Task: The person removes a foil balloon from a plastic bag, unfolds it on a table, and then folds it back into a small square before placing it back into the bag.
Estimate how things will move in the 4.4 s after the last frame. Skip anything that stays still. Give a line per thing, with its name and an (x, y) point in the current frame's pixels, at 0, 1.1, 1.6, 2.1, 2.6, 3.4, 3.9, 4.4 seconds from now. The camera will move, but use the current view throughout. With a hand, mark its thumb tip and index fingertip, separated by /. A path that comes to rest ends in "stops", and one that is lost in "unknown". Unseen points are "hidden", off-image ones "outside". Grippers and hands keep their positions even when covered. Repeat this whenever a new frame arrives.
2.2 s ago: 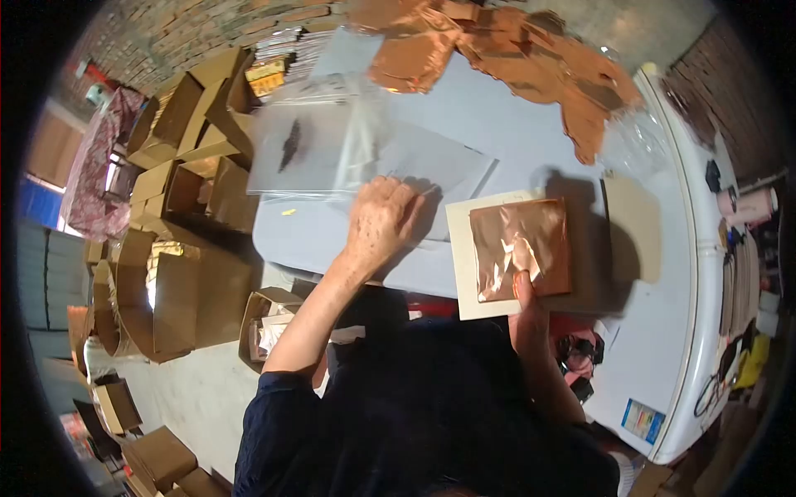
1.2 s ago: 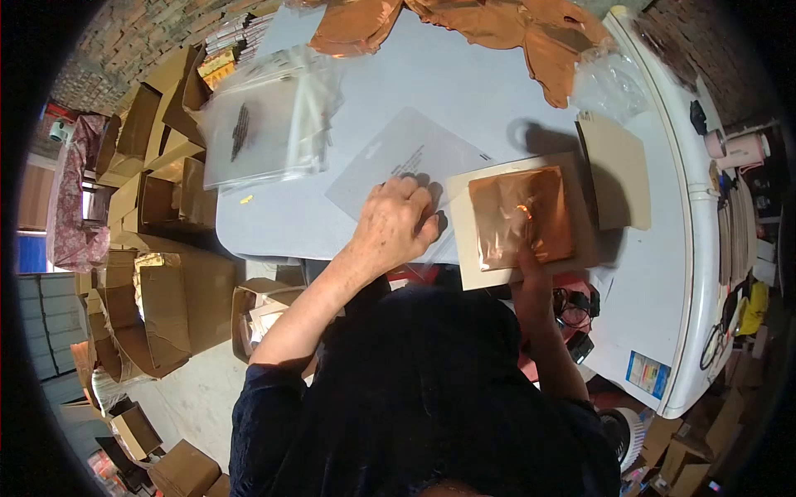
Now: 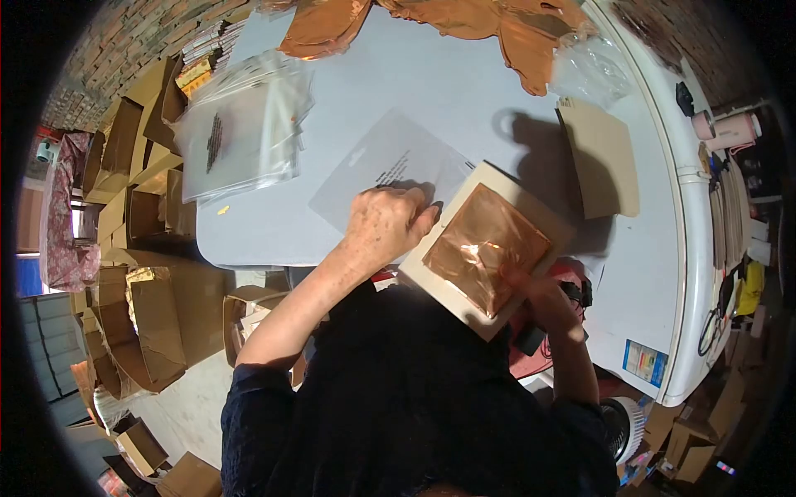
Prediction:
cardboard card with folded copper foil balloons: (486, 250) (502, 262) (483, 261) (476, 260) (452, 249) (407, 247) (379, 251) (374, 281)
clear plastic bag with warning text: (392, 174) (401, 180) (396, 188) (379, 190) (377, 177) (374, 181) (367, 189) (371, 209)
left hand: (432, 212)/(414, 210) (442, 215)/(423, 215) (437, 231)/(425, 229) (409, 237)/(400, 240) (408, 226)/(402, 225) (328, 244)/(312, 237) (328, 287)/(331, 285) (313, 293)/(322, 268)
right hand: (504, 271)/(495, 268) (523, 283)/(517, 264) (501, 274)/(490, 272) (496, 274)/(490, 277) (462, 270)/(457, 266) (410, 273)/(389, 273) (395, 321)/(384, 308) (444, 287)/(435, 268)

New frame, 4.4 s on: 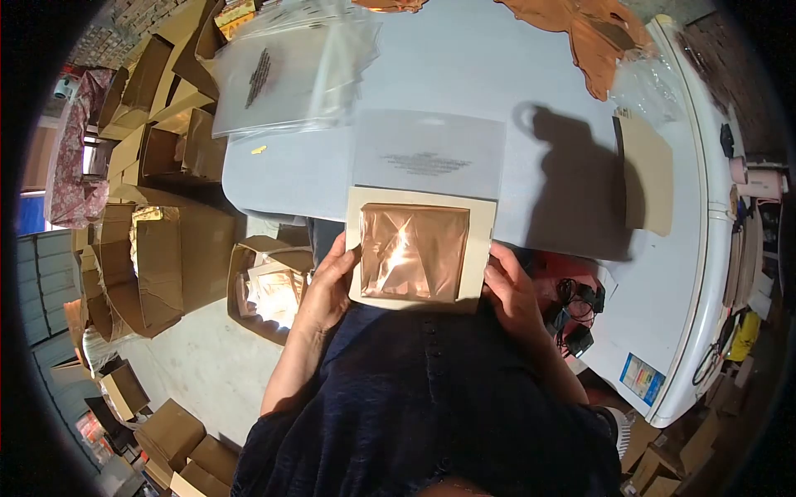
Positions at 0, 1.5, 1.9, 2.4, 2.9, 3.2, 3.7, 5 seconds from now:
cardboard card with folded copper foil balloons: (417, 250) (424, 231) (421, 227) (417, 223) (419, 221) (420, 217) (427, 215) (429, 259)
clear plastic bag with warning text: (427, 174) (424, 194) (423, 183) (420, 180) (418, 175) (419, 178) (424, 177) (433, 221)
left hand: (351, 253)/(359, 227) (375, 267)/(390, 250) (366, 264)/(375, 238) (369, 257)/(375, 247) (378, 261)/(379, 249) (384, 264)/(387, 250) (387, 261)/(388, 250) (360, 268)/(371, 246)
right hand: (487, 268)/(479, 247) (427, 281)/(448, 221) (568, 186)/(578, 160) (656, 86)/(654, 78) (639, 70)/(638, 68) (668, 65)/(668, 59) (507, 277)/(511, 267) (495, 285)/(485, 264)

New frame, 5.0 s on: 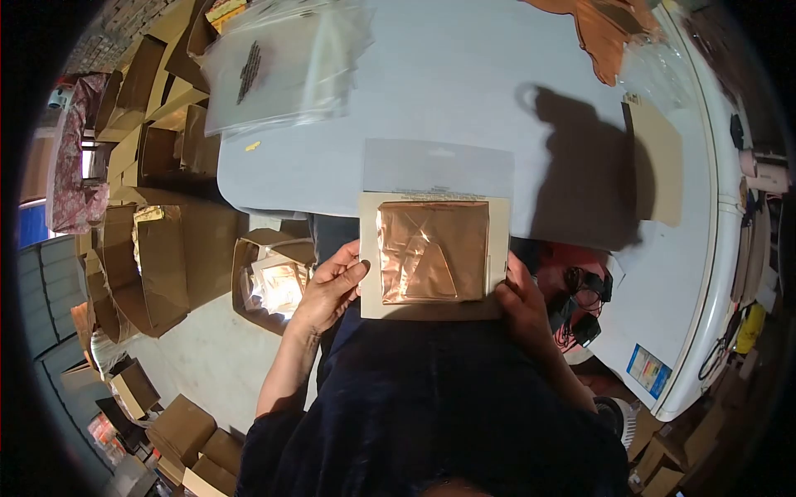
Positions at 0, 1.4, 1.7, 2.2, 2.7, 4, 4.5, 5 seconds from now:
cardboard card with folded copper foil balloons: (433, 253) (437, 220) (438, 229) (434, 216) (431, 210) (457, 144) (461, 137) (461, 135)
clear plastic bag with warning text: (435, 214) (439, 200) (440, 210) (436, 206) (431, 206) (456, 144) (461, 137) (461, 138)
left hand: (361, 265)/(372, 240) (380, 268)/(383, 240) (382, 287)/(387, 254) (386, 277)/(388, 253) (394, 271)/(400, 259) (464, 210)/(484, 177) (467, 192)/(507, 161) (486, 212)/(509, 165)
right hand: (501, 280)/(491, 257) (492, 272)/(490, 249) (497, 273)/(485, 267) (485, 275)/(484, 261) (485, 270)/(482, 264) (483, 243)/(492, 219) (497, 231)/(503, 210) (535, 231)/(534, 216)

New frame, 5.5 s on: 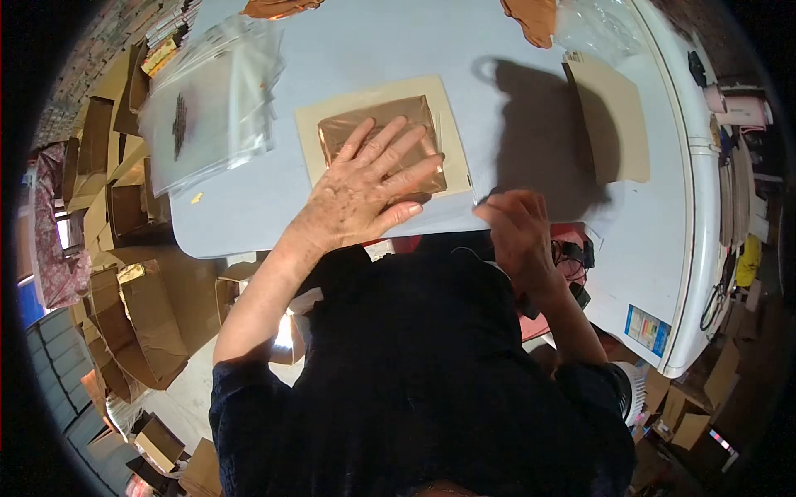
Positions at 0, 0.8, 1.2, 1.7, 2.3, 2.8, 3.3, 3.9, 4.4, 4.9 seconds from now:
cardboard card with folded copper foil balloons: (382, 142) (382, 141) (382, 142) (381, 144) (384, 148) (388, 156) (389, 161) (390, 160) (380, 168) (367, 188)
clear plastic bag with warning text: (383, 144) (383, 144) (383, 144) (383, 147) (384, 151) (388, 159) (389, 161) (389, 158) (379, 165) (366, 186)
left hand: (423, 210)/(438, 161) (422, 206)/(438, 162) (422, 208)/(439, 162) (417, 201)/(433, 159) (424, 217)/(443, 162) (364, 247)/(370, 214) (347, 231)/(344, 220) (343, 213)/(339, 195) (344, 235)/(338, 210) (342, 252)/(352, 250)
right hand: (495, 220)/(486, 213) (494, 219)/(487, 208) (477, 209)/(480, 206) (409, 325)/(413, 323) (477, 250)/(475, 214) (473, 237)/(469, 226) (478, 217)/(476, 214) (465, 203)/(468, 195) (470, 196)/(469, 174) (456, 200)/(454, 175)

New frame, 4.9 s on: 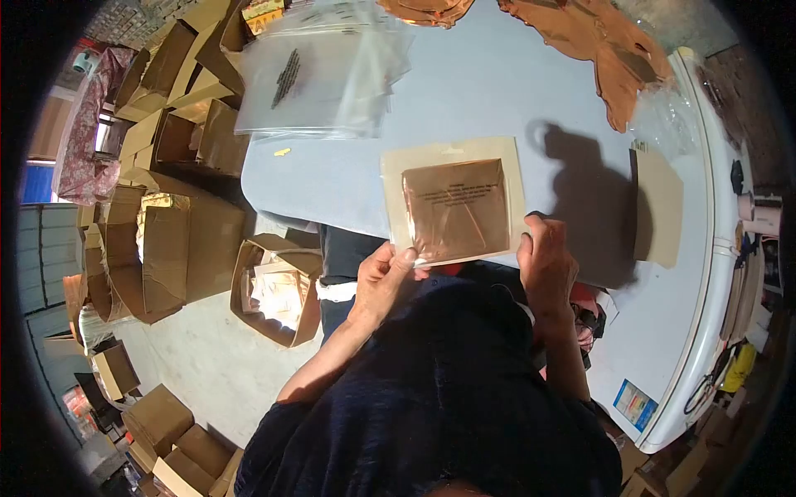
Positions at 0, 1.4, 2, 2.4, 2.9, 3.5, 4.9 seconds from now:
cardboard card with folded copper foil balloons: (453, 205) (274, 288) hidden hidden hidden hidden hidden
clear plastic bag with warning text: (453, 203) (274, 288) hidden hidden hidden hidden hidden
copper foil letter A balloon: hidden (562, 7) (528, 54) (505, 97) (503, 108) (475, 131) (492, 122)
bunch of copper foil letter balloons: hidden (563, 3) (529, 48) (511, 84) (544, 25) outside outside
left hand: (413, 253)/(419, 255) (263, 301)/(267, 301) (208, 221)/(208, 213) (481, 221)/(495, 181) (496, 232)/(512, 186) (460, 226)/(495, 206) (487, 236)/(502, 185)
right hand: (521, 240)/(530, 218) (543, 38)/(543, 36) (527, 107)/(537, 110) (524, 153)/(522, 148) outside outside (561, 148)/(579, 130)

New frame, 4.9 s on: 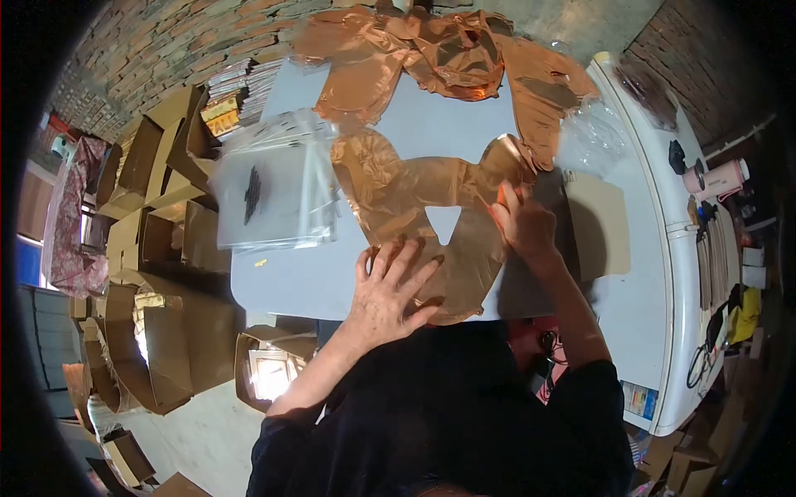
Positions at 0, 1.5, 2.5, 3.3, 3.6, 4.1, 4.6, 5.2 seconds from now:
long copper foil balloon: (361, 81) (361, 81) (361, 81) (361, 67) stops
left hand: (435, 305)/(437, 262) (433, 268)/(422, 221) (423, 254)/(410, 217) (346, 96)/(350, 86) (353, 90)/(349, 91) (346, 89)/(344, 96) stops
right hand: (492, 207)/(505, 185) (458, 308)/(461, 301) (430, 142)/(426, 140) (363, 97)/(369, 97) (361, 92)/(370, 89) (367, 103)/(371, 97) (362, 94)/(366, 93) (360, 85)/(363, 84)

